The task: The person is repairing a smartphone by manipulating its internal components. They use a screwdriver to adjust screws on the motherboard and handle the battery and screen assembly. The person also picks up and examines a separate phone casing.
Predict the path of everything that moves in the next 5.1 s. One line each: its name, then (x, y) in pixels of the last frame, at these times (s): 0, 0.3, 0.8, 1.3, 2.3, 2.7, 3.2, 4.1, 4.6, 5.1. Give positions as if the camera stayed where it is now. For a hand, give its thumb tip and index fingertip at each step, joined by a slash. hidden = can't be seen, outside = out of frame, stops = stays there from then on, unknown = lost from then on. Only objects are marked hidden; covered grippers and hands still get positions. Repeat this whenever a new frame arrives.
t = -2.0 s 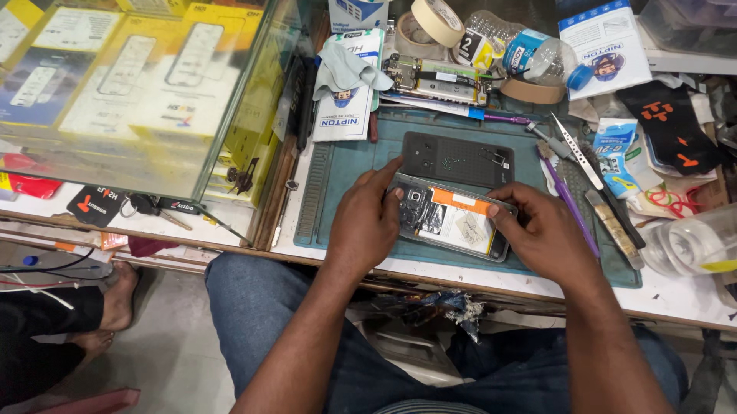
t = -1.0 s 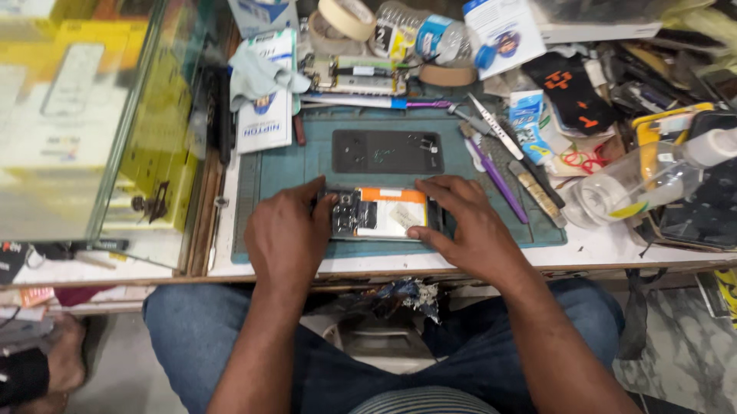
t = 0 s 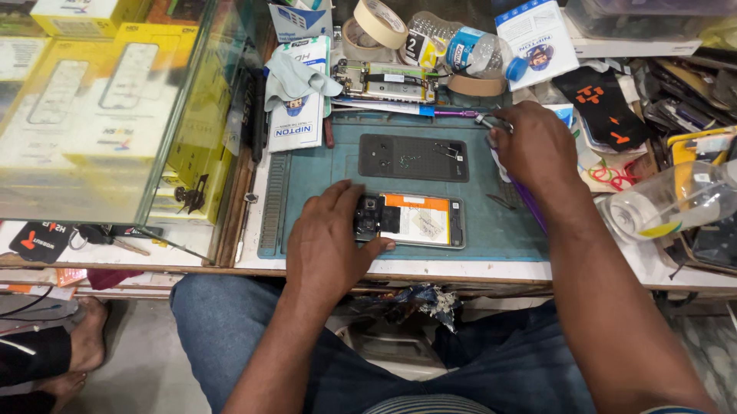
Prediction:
grey precision screwdriver: (497, 125) (493, 127) (512, 111) (490, 246) (488, 157) (460, 111) (449, 123) (450, 148) (444, 154) (440, 150)
left hand: (388, 247)/(356, 187) (404, 246)/(372, 194) (436, 251)/(423, 195) (436, 250)/(423, 194) (440, 246)/(421, 189) (440, 246)/(424, 190) (439, 243)/(421, 190) (407, 194)/(400, 176) (403, 192)/(402, 188) (405, 191)/(402, 187)
right hand: (492, 133)/(495, 117) (501, 128)/(491, 119) (508, 119)/(507, 92) (483, 243)/(467, 230) (477, 175)/(467, 162) (446, 116)/(451, 103) (438, 125)/(445, 119) (444, 152)/(450, 139) (438, 162)/(445, 146) (440, 161)/(435, 137)

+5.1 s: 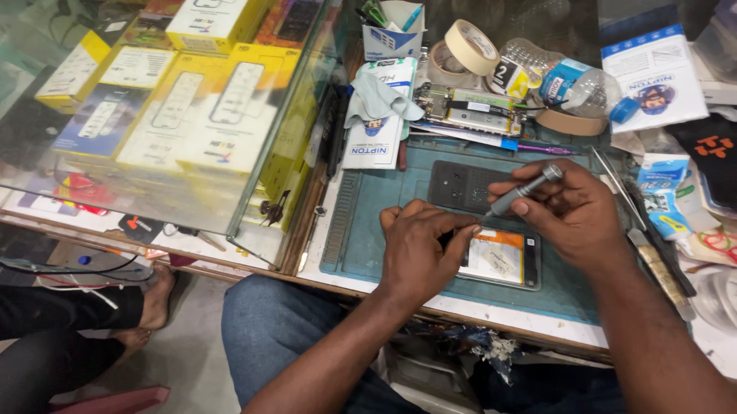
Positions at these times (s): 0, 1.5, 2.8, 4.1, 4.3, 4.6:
grey precision screwdriver: (521, 192) (561, 236) (548, 236) (580, 228) (576, 231) (564, 237)
left hand: (478, 231)/(475, 224) (498, 286)/(481, 226) (490, 267)/(492, 256) (498, 284)/(488, 228) stops
right hand: (519, 204)/(517, 177) (551, 242)/(568, 204) (541, 243)/(568, 209) (570, 228)/(604, 193) (560, 232)/(588, 197) (551, 237)/(573, 204)

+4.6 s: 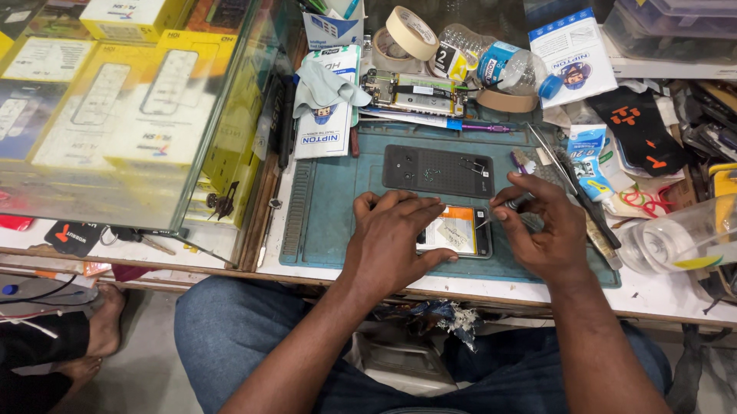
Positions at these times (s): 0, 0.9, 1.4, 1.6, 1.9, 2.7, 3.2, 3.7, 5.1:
grey precision screwdriver: (509, 207) (493, 213) (499, 212) (497, 210) (503, 208) (500, 211) (496, 211) (500, 207) (450, 140)
right hand: (498, 209)/(514, 175) (493, 219)/(500, 179) (495, 216)/(501, 180) (498, 219)/(504, 178) (500, 217)/(508, 175) (495, 217)/(503, 176) (496, 220)/(499, 176) (494, 222)/(507, 173) (441, 160)/(449, 113)

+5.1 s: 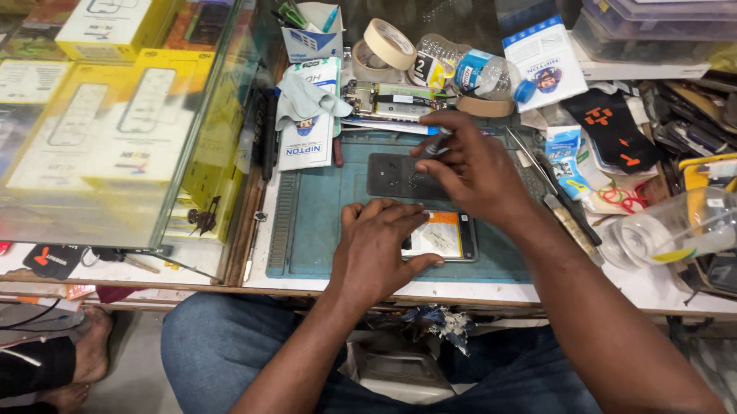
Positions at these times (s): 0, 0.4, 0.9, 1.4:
grey precision screwdriver: (432, 146) (416, 152) (440, 157) (438, 165)
left hand: (438, 265)/(426, 216) (439, 263)/(427, 217) (409, 219)/(390, 191) (406, 216)/(398, 203)
right hand: (425, 166)/(430, 120) (409, 170)/(410, 129) (430, 167)/(446, 119) (431, 172)/(444, 124)

